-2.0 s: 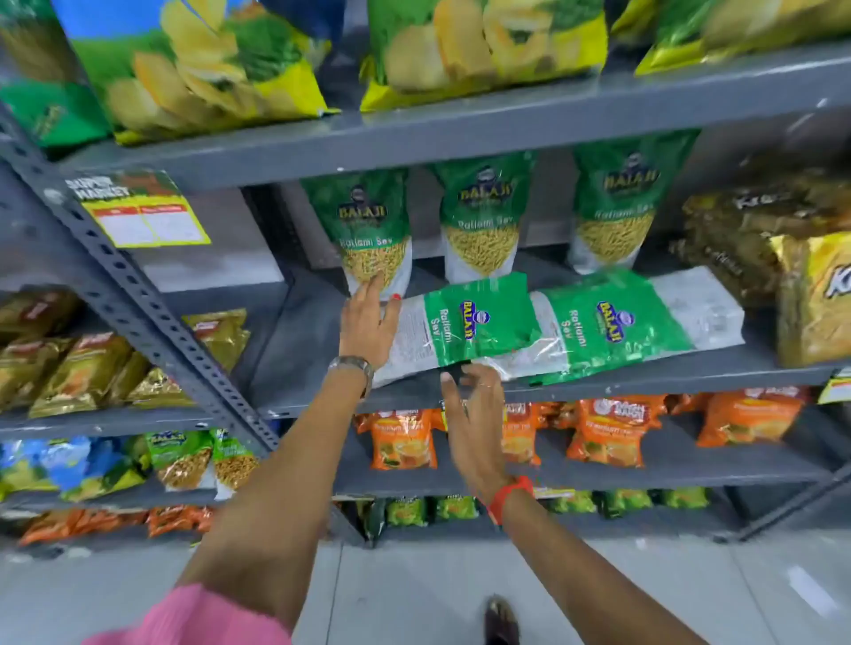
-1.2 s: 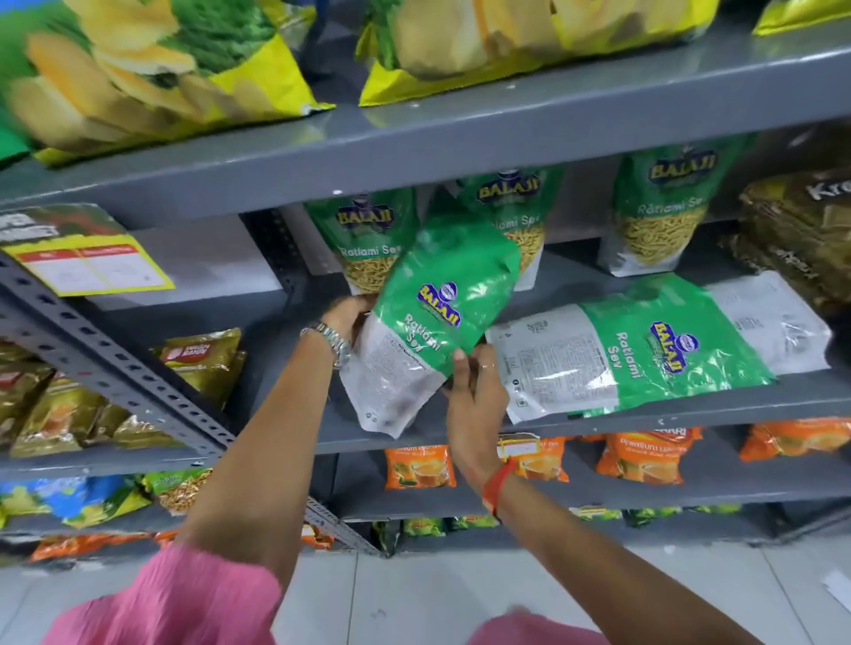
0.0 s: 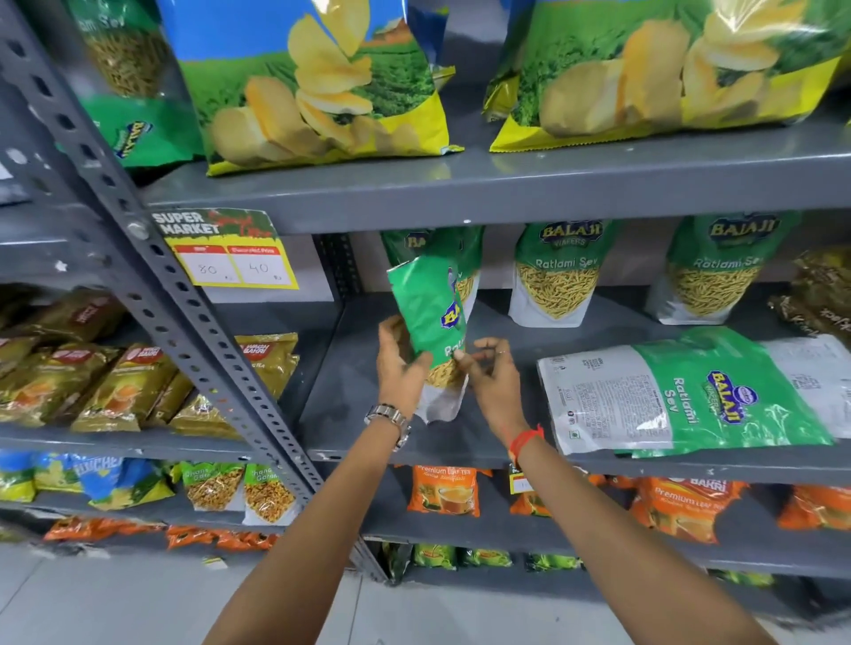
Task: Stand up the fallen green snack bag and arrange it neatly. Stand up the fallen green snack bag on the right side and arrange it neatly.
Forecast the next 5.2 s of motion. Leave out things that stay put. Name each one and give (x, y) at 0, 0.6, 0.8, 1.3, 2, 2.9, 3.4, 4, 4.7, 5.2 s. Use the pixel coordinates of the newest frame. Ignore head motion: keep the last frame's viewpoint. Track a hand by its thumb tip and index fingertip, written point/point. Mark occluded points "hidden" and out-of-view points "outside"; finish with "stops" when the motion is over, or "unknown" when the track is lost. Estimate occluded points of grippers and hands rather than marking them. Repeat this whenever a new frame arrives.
green Balaji Ratlami Sev bag: (433, 326) (424, 314) (426, 313) (429, 346) (424, 351) stops
green Balaji Ratlami Sev bag: (681, 396) (681, 396) (681, 396) (681, 396) (679, 398) (592, 312) (573, 301) (575, 323) (566, 301) (578, 325)
left hand: (429, 355)/(411, 319) (387, 329)/(391, 321) (387, 317)/(403, 317) (381, 350)/(397, 350) (611, 358)/(615, 350) (521, 321)/(527, 318) (534, 315)/(509, 312) (606, 343)/(572, 311) (527, 308)/(500, 306) (531, 344)/(511, 339)
right hand: (457, 351)/(473, 347) (484, 309)/(476, 309) (487, 313)/(480, 317) (491, 352)/(483, 358) (674, 434)/(692, 448) (664, 328)/(676, 330) (651, 321)/(648, 305) (607, 348)/(629, 338) (623, 297)/(633, 297) (645, 331)/(637, 327)

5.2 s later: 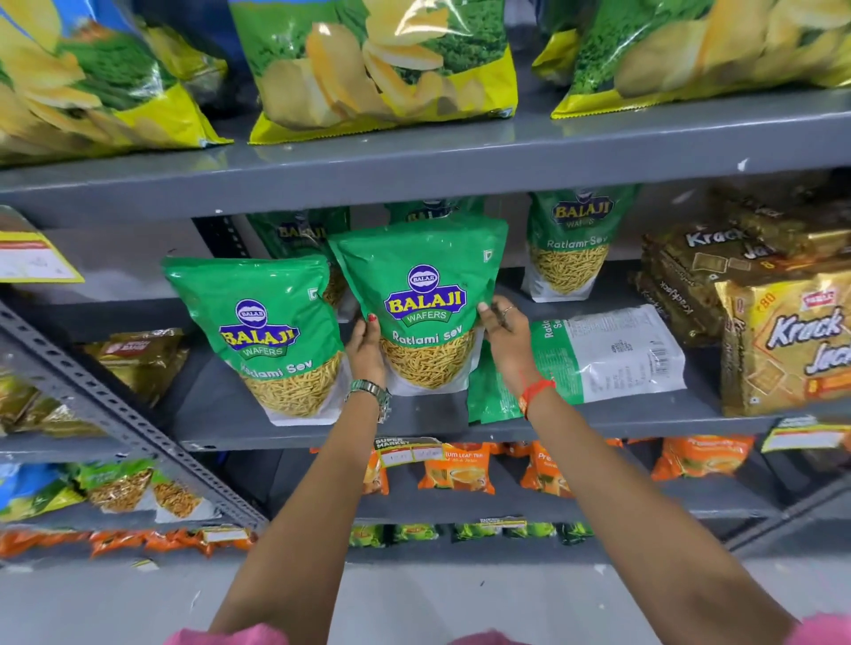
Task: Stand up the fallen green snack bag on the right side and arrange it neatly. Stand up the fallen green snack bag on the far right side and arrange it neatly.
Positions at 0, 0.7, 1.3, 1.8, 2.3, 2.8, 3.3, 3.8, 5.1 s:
green Balaji Ratlami Sev bag: (424, 306) (422, 331) stops
green Balaji Ratlami Sev bag: (576, 359) (576, 359) (591, 326) (600, 305) (589, 273) (599, 277) (606, 279) (602, 277) (635, 312)
left hand: (380, 326)/(370, 322) (380, 360)/(363, 356) unknown
right hand: (482, 309)/(471, 306) (511, 347)/(500, 322) unknown

